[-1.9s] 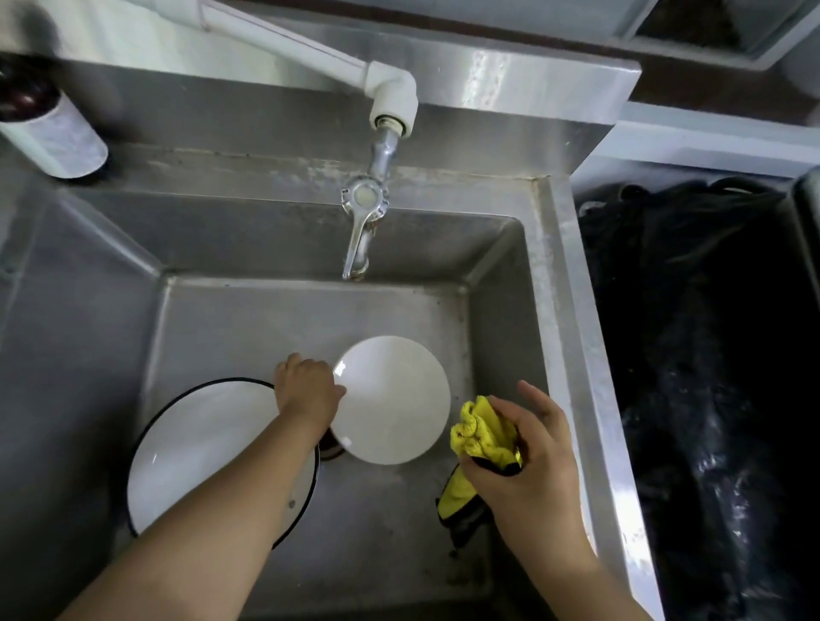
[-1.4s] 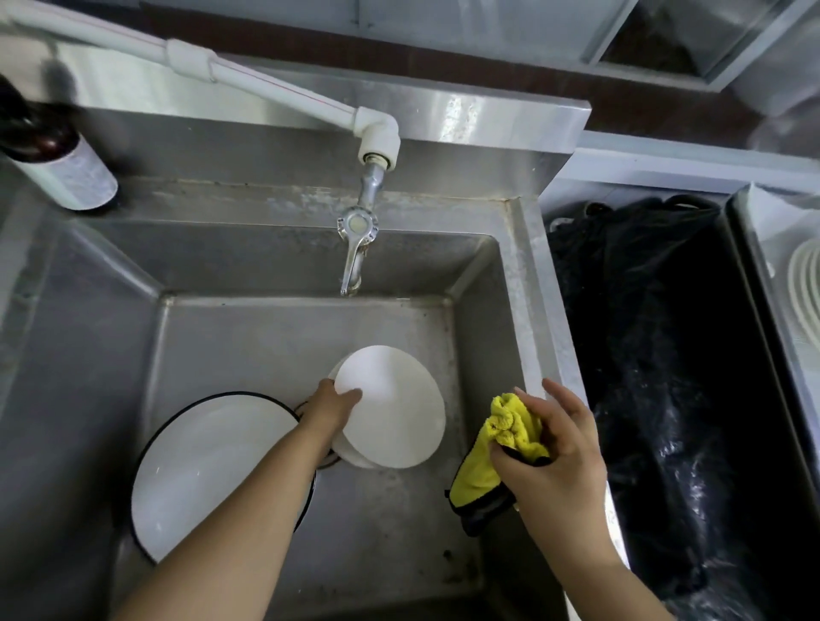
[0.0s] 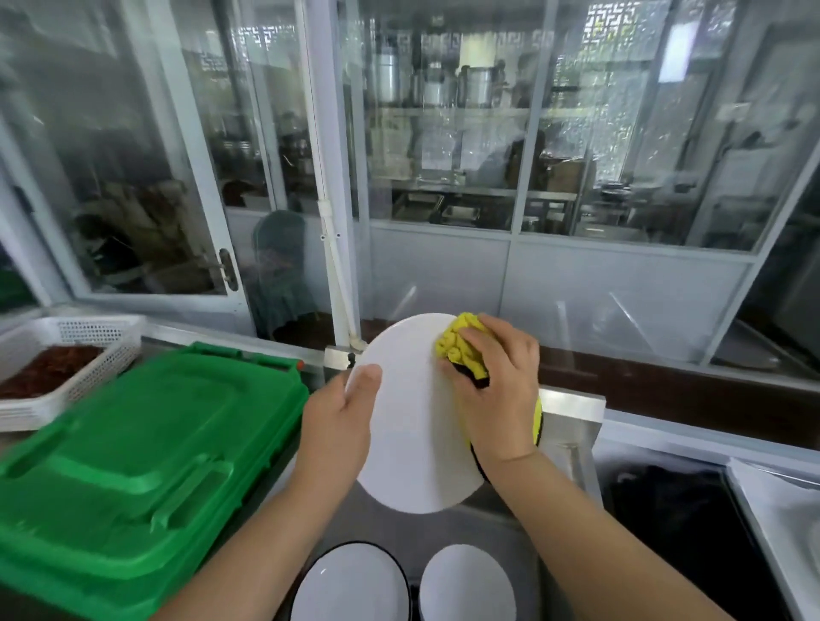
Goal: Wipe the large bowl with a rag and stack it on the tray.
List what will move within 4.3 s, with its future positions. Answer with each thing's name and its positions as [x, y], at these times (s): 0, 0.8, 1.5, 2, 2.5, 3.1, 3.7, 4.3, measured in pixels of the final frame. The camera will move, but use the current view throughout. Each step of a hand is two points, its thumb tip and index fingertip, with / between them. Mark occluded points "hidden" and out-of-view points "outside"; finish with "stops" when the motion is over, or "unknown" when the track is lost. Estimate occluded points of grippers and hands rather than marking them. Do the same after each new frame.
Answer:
yellow and black rag: [471, 352] [399, 338] [419, 309] [416, 322] [446, 327] [415, 391] [441, 393] [440, 373]
shallow white dish: [420, 412] [298, 389] [276, 371] [323, 406] [328, 373] [362, 347] [330, 331] [320, 363]
left hand: [371, 366]/[369, 405] [280, 316]/[303, 357] [271, 320]/[297, 336] [347, 315]/[355, 344] [312, 298]/[334, 326] [308, 283]/[338, 300] [270, 269]/[292, 291] [272, 290]/[297, 314]
right hand: [446, 360]/[462, 333] [386, 356]/[373, 316] [394, 306]/[404, 249] [400, 333]/[389, 272] [409, 329]/[436, 278] [306, 381]/[317, 317] [419, 407]/[412, 362] [416, 393]/[409, 345]

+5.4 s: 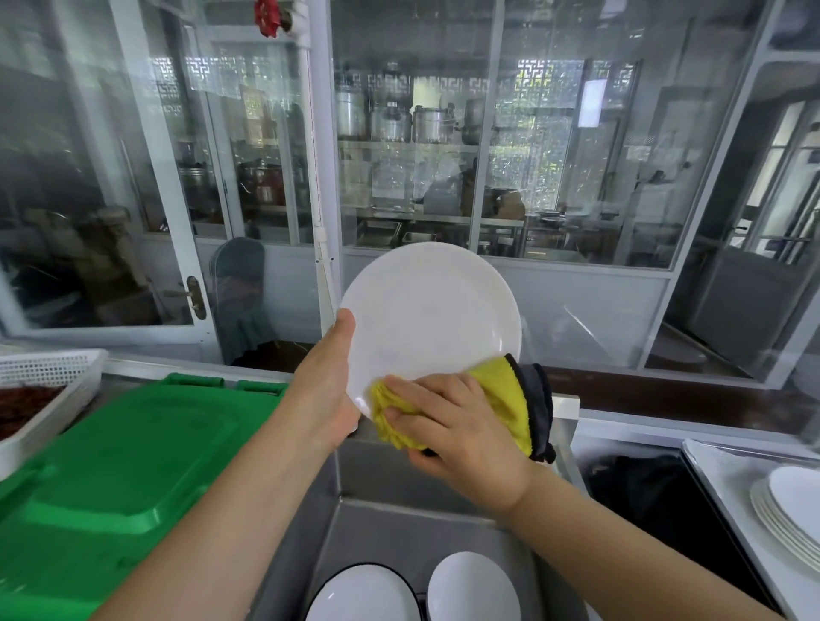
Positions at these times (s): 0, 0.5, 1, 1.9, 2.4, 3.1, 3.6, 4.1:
yellow and black rag: [474, 403] [517, 333] [491, 363] [487, 360] [466, 400] [470, 395] [462, 346] [500, 367]
shallow white dish: [429, 335] [417, 355] [427, 363] [436, 379] [426, 365] [428, 365] [436, 408] [433, 350]
left hand: [346, 307]/[381, 318] [335, 320]/[355, 329] [383, 327]/[384, 349] [385, 340]/[395, 345] [368, 320]/[376, 328] [374, 316]/[383, 324] [414, 348]/[425, 363] [381, 325]/[396, 320]
right hand: [402, 429]/[390, 409] [498, 323]/[514, 289] [483, 361]/[476, 324] [447, 368]/[491, 324] [428, 424]/[419, 384] [434, 415]/[428, 376] [415, 341]/[413, 302] [474, 342]/[510, 291]

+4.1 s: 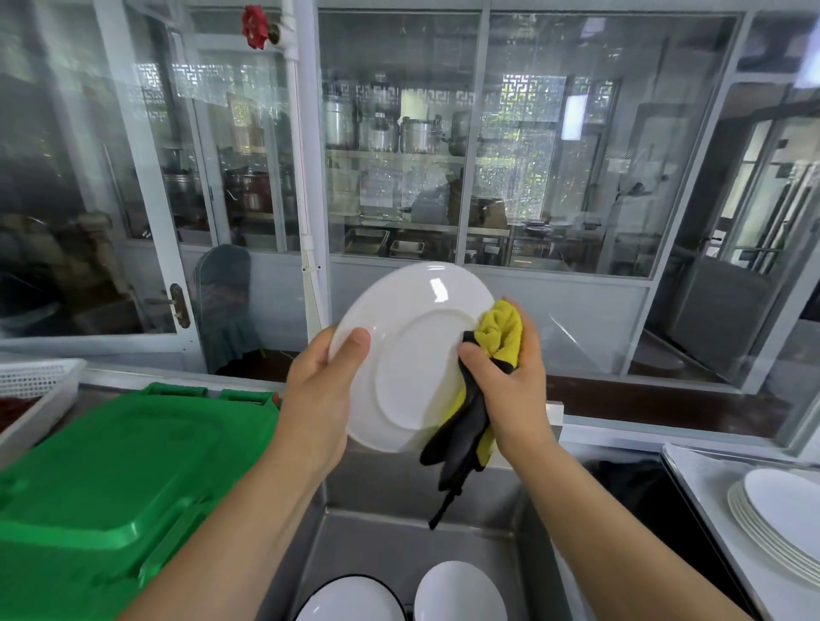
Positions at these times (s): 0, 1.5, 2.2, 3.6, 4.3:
yellow and black rag: [482, 374] [475, 373] [484, 382] [443, 430] [420, 393]
shallow white dish: [416, 357] [400, 389] [424, 342] [406, 350] [371, 388]
left hand: [365, 333]/[379, 328] [393, 349]/[390, 337] [392, 332]/[391, 321] [345, 337]/[366, 345] [315, 350]/[326, 354]
right hand: [456, 349]/[491, 299] [438, 365]/[468, 288] [472, 337]/[482, 323] [377, 433]/[380, 374] [401, 393]/[397, 343]

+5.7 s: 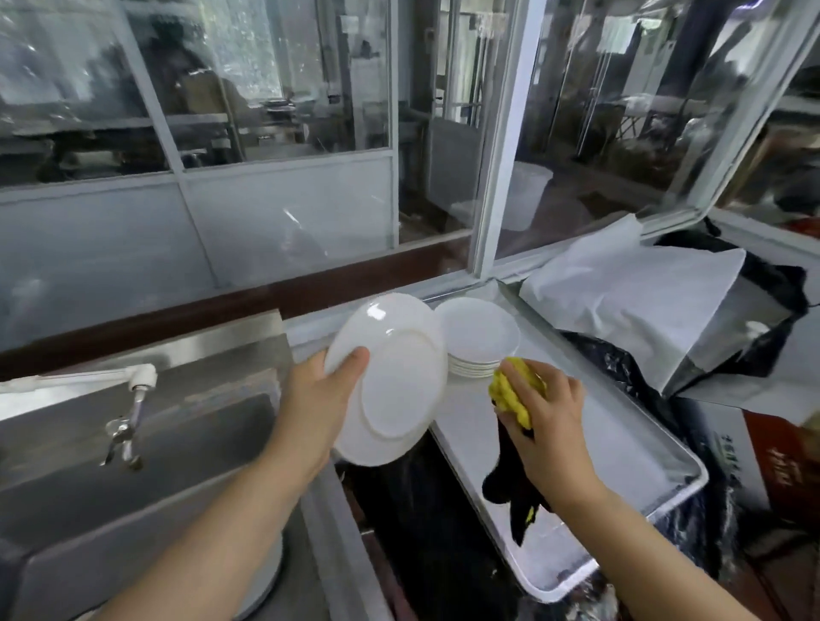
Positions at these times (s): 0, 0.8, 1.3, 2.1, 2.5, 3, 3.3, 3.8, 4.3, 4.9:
yellow and black rag: [514, 420] [588, 376] [585, 387] [540, 374] [354, 378] [211, 515] [224, 540] [233, 535] [237, 526] [185, 508]
shallow white dish: [387, 379] [468, 324] [467, 330] [456, 322] stops
shallow white dish: [230, 556] [230, 556] [230, 556] [230, 556] [230, 556] [230, 556] [230, 556] [225, 556] [223, 554] [81, 566]
left hand: [361, 345]/[371, 347] [483, 349]/[478, 340] [492, 363]/[483, 344] [457, 375]/[450, 358] [245, 495]/[241, 487] [168, 575]/[164, 577] [187, 560]/[167, 573] [182, 557]/[163, 563] [180, 540]/[188, 546] [29, 560]/[39, 574]
right hand: [500, 414]/[500, 365] [577, 372]/[582, 336] [569, 393]/[575, 348] [528, 374]/[527, 337] [349, 390]/[342, 347] [206, 519]/[202, 476] [221, 547]/[219, 502] [229, 538]/[227, 499] [234, 527]/[232, 488] [178, 513]/[166, 471]

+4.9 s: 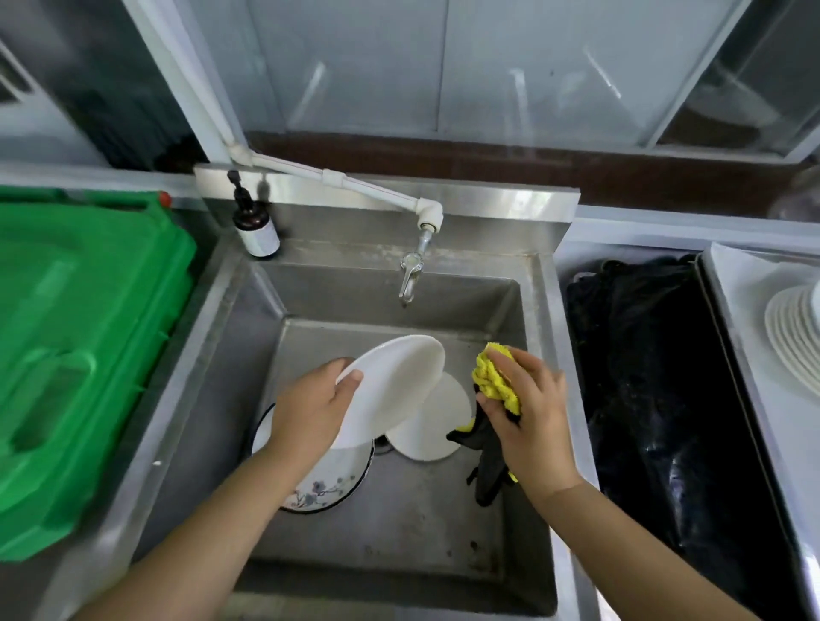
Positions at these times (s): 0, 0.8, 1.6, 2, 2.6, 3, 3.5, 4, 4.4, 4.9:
yellow and black rag: [493, 399] [457, 14] [248, 84] [138, 153] hidden [350, 2] hidden outside hidden outside
shallow white dish: [382, 389] [246, 154] hidden hidden hidden hidden outside hidden outside hidden
left hand: [357, 368]/[355, 379] outside/[37, 82] unknown
right hand: [480, 397]/[486, 352] [421, 24]/outside [241, 159]/outside unknown

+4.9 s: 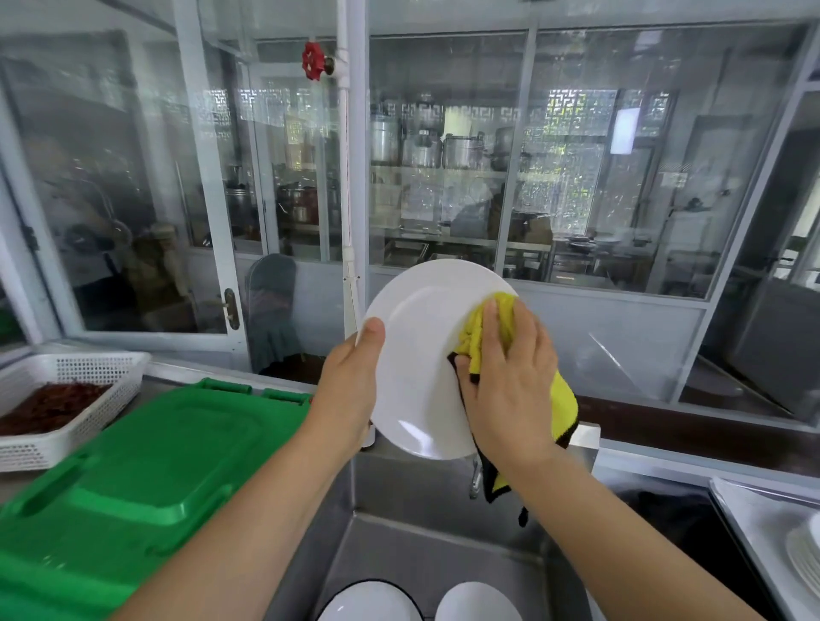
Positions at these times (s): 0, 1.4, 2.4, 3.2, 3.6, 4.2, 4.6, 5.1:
yellow and black rag: [502, 365] [503, 379] [477, 371] [482, 389] [501, 368] [507, 393] [523, 392] [506, 355]
shallow white dish: [439, 359] [436, 365] [452, 365] [445, 372] [443, 391] [446, 367] [440, 384] [441, 394]
left hand: [374, 315]/[402, 332] [400, 335]/[399, 356] [406, 326]/[421, 335] [394, 323]/[404, 329] [405, 338]/[420, 345] [413, 325]/[429, 329] [436, 350]/[428, 336] [457, 357]/[453, 343]
right hand: [464, 355]/[495, 309] [485, 358]/[480, 334] [422, 368]/[452, 315] [440, 401]/[435, 357] [481, 358]/[489, 315] [494, 357]/[513, 320] [484, 376]/[523, 321] [465, 362]/[476, 297]

